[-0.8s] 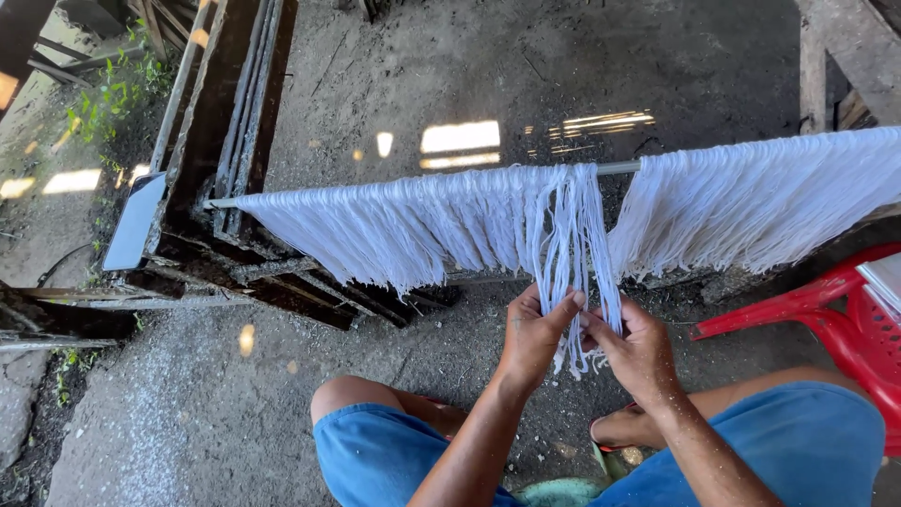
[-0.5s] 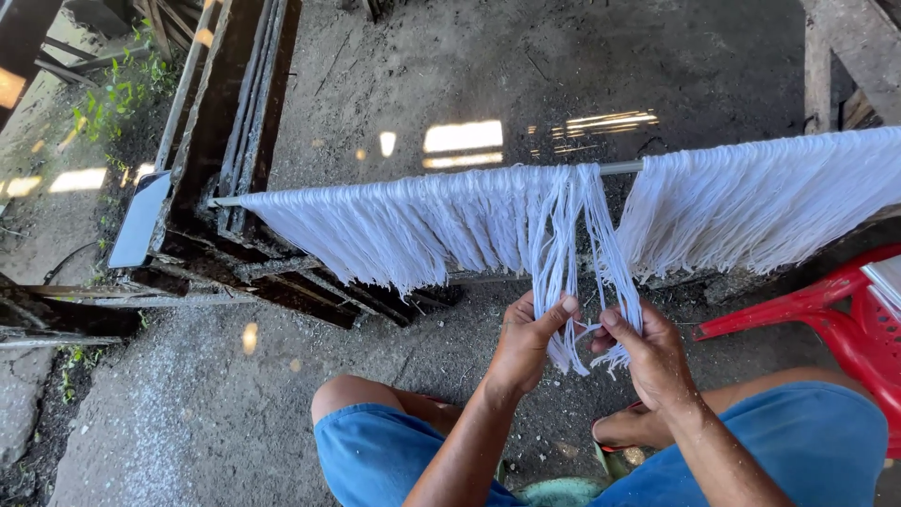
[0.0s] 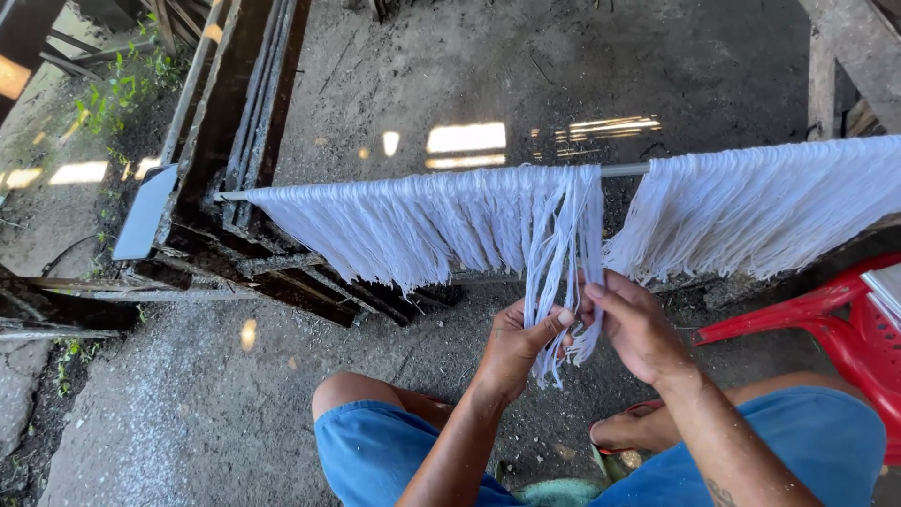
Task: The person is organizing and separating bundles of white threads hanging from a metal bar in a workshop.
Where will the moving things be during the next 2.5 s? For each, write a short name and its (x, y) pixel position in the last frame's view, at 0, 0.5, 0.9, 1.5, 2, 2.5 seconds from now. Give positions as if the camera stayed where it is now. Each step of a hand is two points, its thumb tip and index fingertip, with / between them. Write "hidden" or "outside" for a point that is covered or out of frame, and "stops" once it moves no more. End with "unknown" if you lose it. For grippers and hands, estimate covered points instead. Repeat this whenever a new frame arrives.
bundle of white threads: (591, 259) (616, 257) (594, 260) (592, 259) (604, 259) (597, 253)
left hand: (576, 312)/(570, 318) (563, 317)/(559, 324) (569, 315)/(561, 323) (565, 309)/(562, 312) (558, 298)/(556, 296) (551, 303)/(549, 307)
right hand: (589, 291)/(579, 284) (614, 284)/(607, 287) (582, 295)/(577, 303) (566, 296)/(568, 302) (592, 297)/(586, 304) (580, 298)/(579, 299)

